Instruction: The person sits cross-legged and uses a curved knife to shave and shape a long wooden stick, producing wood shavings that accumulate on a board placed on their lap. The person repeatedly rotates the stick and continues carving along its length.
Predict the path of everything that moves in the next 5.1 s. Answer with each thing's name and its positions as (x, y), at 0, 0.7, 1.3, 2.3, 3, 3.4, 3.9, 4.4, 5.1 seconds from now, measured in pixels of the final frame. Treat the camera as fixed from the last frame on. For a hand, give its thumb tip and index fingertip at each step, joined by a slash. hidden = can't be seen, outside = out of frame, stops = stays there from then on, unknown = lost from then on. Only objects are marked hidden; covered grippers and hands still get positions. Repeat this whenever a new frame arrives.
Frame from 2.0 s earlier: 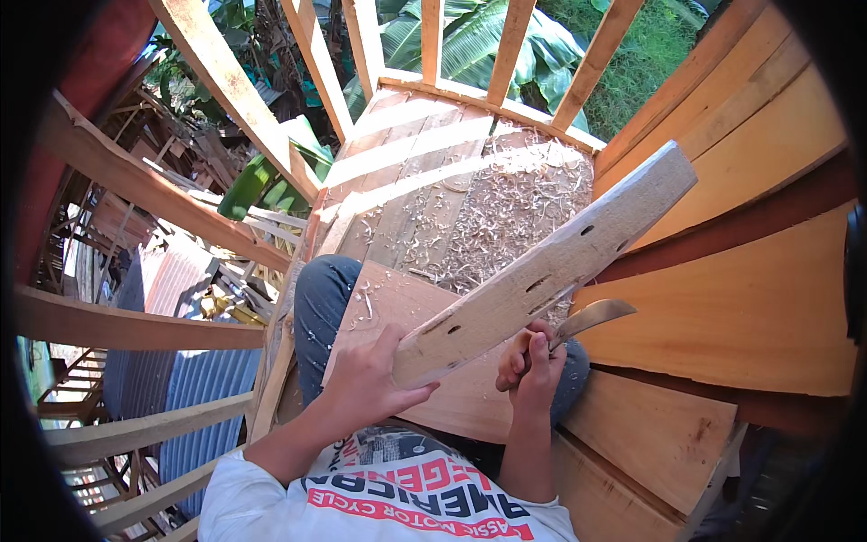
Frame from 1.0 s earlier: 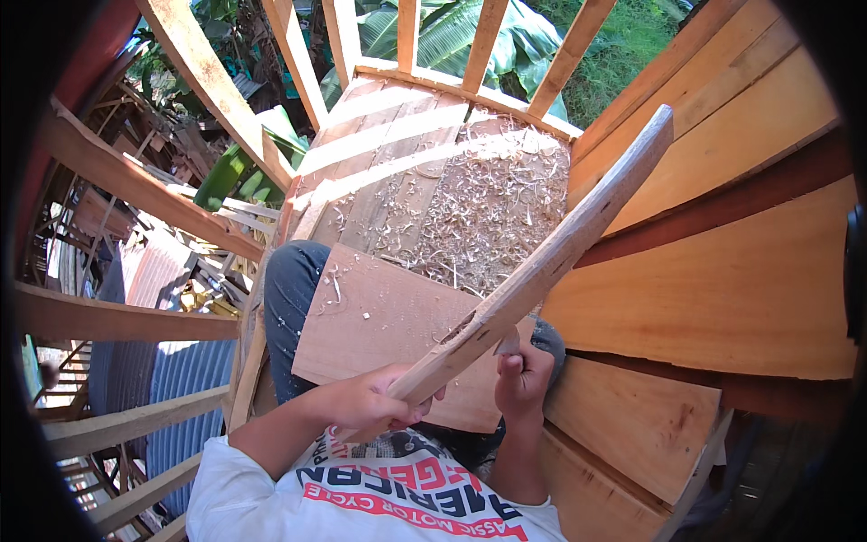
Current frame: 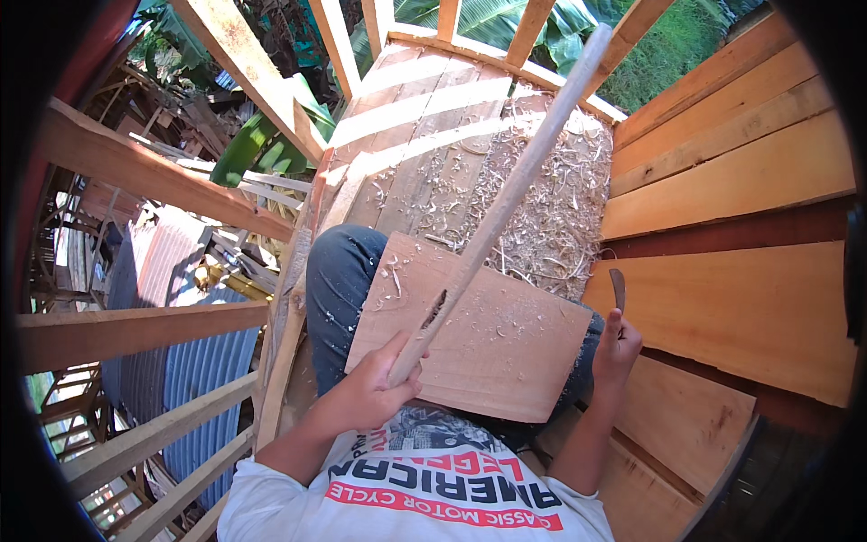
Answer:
long flat wooden stick: (481, 244) (360, 203) (494, 213) (532, 291) (530, 252) (526, 263) (547, 282) (534, 289) (522, 307)
curved carving knife: (619, 298) (588, 337) (577, 347) (699, 254) (530, 293) (523, 307) (566, 308) (598, 286) (574, 306)
left hand: (417, 387)/(423, 360) (353, 349)/(359, 303) (406, 384)/(420, 347) (401, 405)/(417, 371) (417, 396)/(445, 361) (408, 395)/(433, 359) (404, 407)/(437, 374) (403, 403)/(430, 364) (389, 412)/(412, 371)
right hand: (615, 307)/(611, 338) (578, 343)/(577, 356) (567, 344)/(573, 354) (675, 253)/(666, 287) (539, 309)/(564, 318) (550, 314)/(573, 323) (567, 327)/(579, 337) (596, 306)/(599, 325) (574, 321)/(576, 328)

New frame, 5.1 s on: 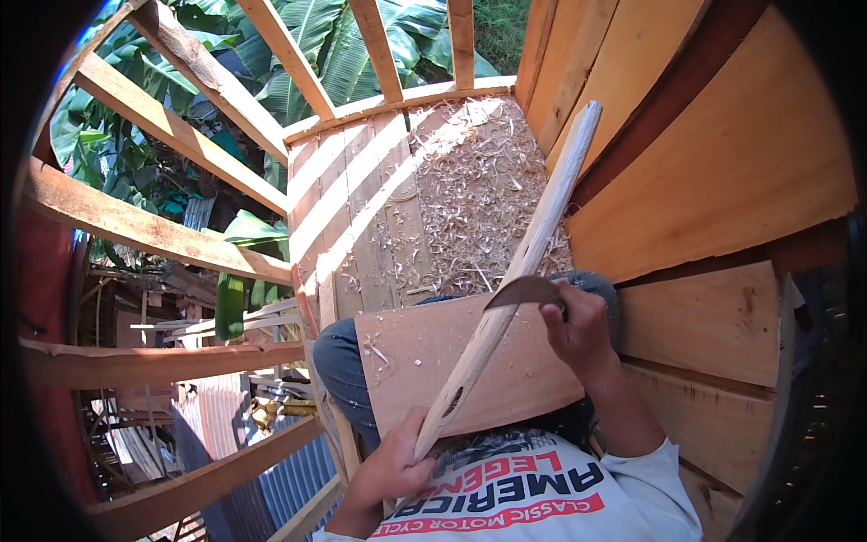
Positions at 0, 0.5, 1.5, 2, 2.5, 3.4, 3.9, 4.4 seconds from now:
long flat wooden stick: (499, 314) (492, 315) (449, 300) (392, 219) (419, 303) (463, 377) (468, 385) (458, 389)
curved carving knife: (532, 291) (588, 212) (553, 287) (552, 299) (632, 262) (547, 339) (500, 359) (499, 349)
left hand: (431, 457)/(434, 416) (426, 461)/(442, 423) (444, 442)/(455, 400) (502, 308)/(489, 264) (539, 391)/(535, 360) (471, 423)/(457, 419) (482, 424)/(474, 390) (475, 429)/(468, 395)
right hand: (534, 306)/(552, 306) (581, 249)/(581, 283) (546, 312)/(551, 330) (563, 365)/(531, 364) (611, 333)/(592, 321) (546, 353)/(549, 369) (505, 372)/(544, 364) (502, 360)/(553, 345)

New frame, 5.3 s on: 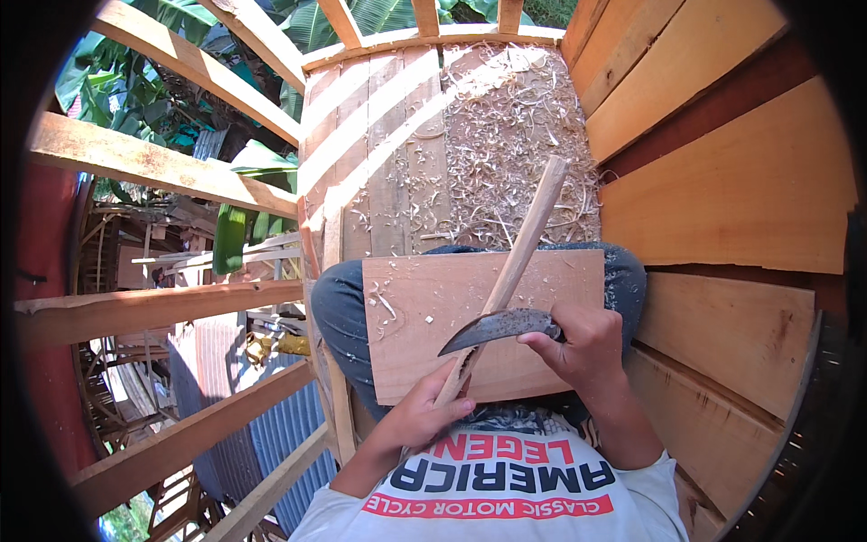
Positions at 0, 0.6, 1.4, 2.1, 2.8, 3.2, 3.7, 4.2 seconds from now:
long flat wooden stick: (467, 359) (463, 358) (461, 356) (463, 332) (469, 329) (490, 362) (465, 338) (462, 342)
curved carving knife: (508, 324) (509, 321) (613, 244) (513, 269) (531, 254) (620, 154) (518, 303) (526, 284)
left hand: (474, 403)/(477, 369) (474, 399)/(471, 382) (471, 401)/(468, 386) (460, 384)/(473, 368) (460, 391)/(475, 377) (473, 413)/(484, 390) (464, 384)/(462, 355) (468, 385)/(462, 352)
right hand: (513, 337)/(560, 333) (510, 337)/(559, 331) (617, 254)/(626, 273) (516, 285)/(561, 282) (539, 262)/(581, 266) (618, 176)/(634, 214) (519, 319)/(563, 310) (523, 299)/(578, 293)

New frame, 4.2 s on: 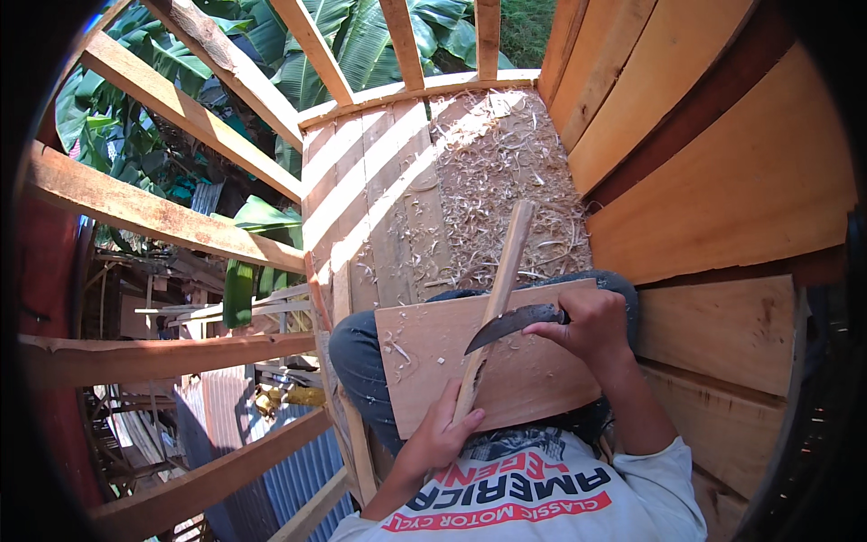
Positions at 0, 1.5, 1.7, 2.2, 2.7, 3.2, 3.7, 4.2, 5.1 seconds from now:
long flat wooden stick: (471, 377) (483, 379) (482, 380) (480, 378) (493, 380) (507, 358) (506, 366) (517, 370) (495, 357)
curved carving knife: (524, 317) (535, 334) (541, 321) (538, 312) (596, 266) (548, 336) (578, 330) (579, 342) (594, 328)
left hand: (481, 414)/(472, 385) (493, 412)/(475, 384) (493, 411)/(475, 385) (491, 410)/(473, 385) (498, 416)/(482, 391) (513, 409)/(477, 378) (515, 417)/(472, 382) (520, 424)/(482, 390) (509, 409)/(465, 373)
right hand: (523, 331)/(572, 319) (533, 350)/(573, 334) (536, 336)/(580, 322) (538, 321)/(581, 308) (581, 283)/(601, 295) (561, 322)/(572, 330) (581, 320)/(585, 322) (595, 310)/(604, 331) (573, 321)/(576, 334)

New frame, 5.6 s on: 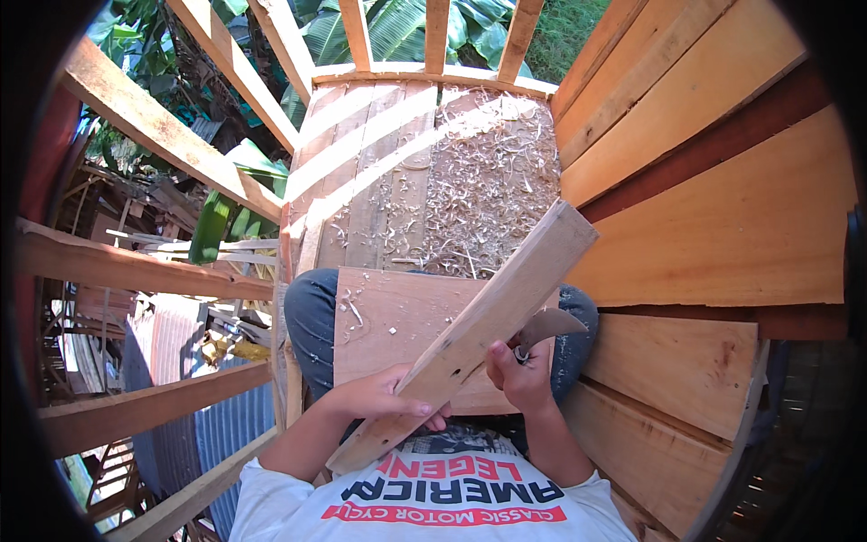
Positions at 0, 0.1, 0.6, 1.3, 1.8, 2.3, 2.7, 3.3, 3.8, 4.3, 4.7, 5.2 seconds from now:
long flat wooden stick: (454, 356) (452, 357) (440, 343) (441, 358) (438, 358) (432, 362) (435, 369) (429, 361) (439, 369) (431, 379) (420, 370) (440, 410)
curved carving knife: (545, 327) (535, 334) (495, 333) (522, 317) (544, 281) (566, 281) (577, 270) (576, 283) (532, 295) (595, 269) (471, 339) (627, 237)
left hand: (436, 407)/(447, 389) (434, 405)/(449, 402) (427, 390)/(443, 390) (429, 410)/(443, 402) (425, 415)/(439, 405) (413, 420)/(423, 410) (413, 432)/(426, 414) (408, 415)/(416, 399) (414, 425)/(421, 400) (409, 431)/(415, 414) (403, 422)/(409, 397) (412, 448)/(422, 418)
right hand: (494, 342)/(487, 347) (494, 345)/(486, 351) (489, 349)/(527, 347) (513, 330)/(565, 332) (540, 293)/(578, 308) (555, 299)/(573, 316) (572, 290)/(591, 312) (569, 304)/(567, 316) (534, 305)/(565, 312) (592, 289)/(589, 313) (471, 352)/(517, 347) (613, 262)/(609, 295)

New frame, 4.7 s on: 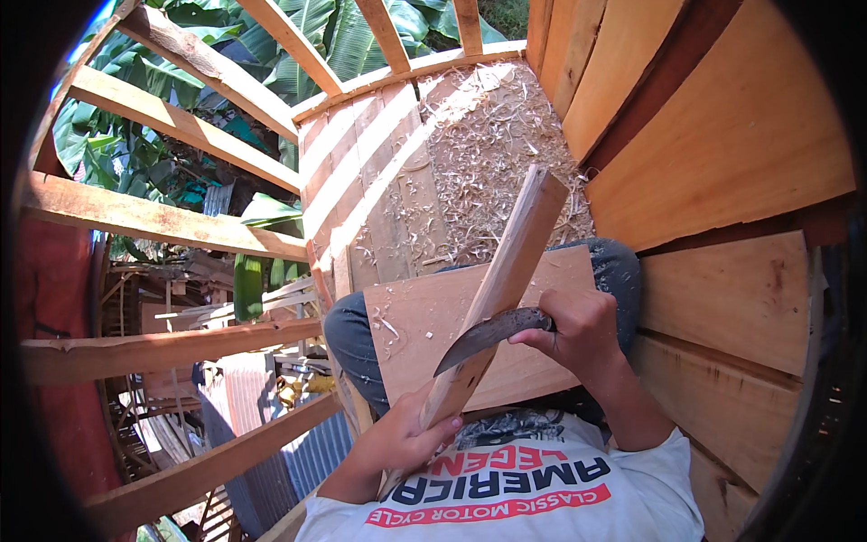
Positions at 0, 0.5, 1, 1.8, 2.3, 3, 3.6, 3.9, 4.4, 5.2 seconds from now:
long flat wooden stick: (465, 369) (494, 402) (431, 359) (463, 376) (499, 422) (451, 372) (460, 380) (460, 375) (458, 370) (463, 365)
curved carving knife: (504, 327) (638, 173) (509, 301) (513, 331) (630, 214) (505, 333) (530, 270) (528, 263) (556, 231) (529, 258)
left hand: (457, 423)/(461, 397) (472, 447)/(479, 414) (439, 392)/(429, 354) (466, 425)/(468, 388) (487, 450)/(492, 412) (463, 402)/(441, 371) (468, 411)/(449, 377) (471, 407)/(448, 376) (468, 410)/(443, 379) (473, 403)/(440, 369)
right hand: (505, 340)/(554, 322) (631, 205)/(639, 240) (513, 321)/(541, 319) (510, 345)/(558, 331) (611, 244)/(622, 268) (507, 346)/(543, 341) (529, 286)/(558, 278) (527, 275)/(558, 266) (555, 247)/(585, 263) (523, 273)/(571, 267)

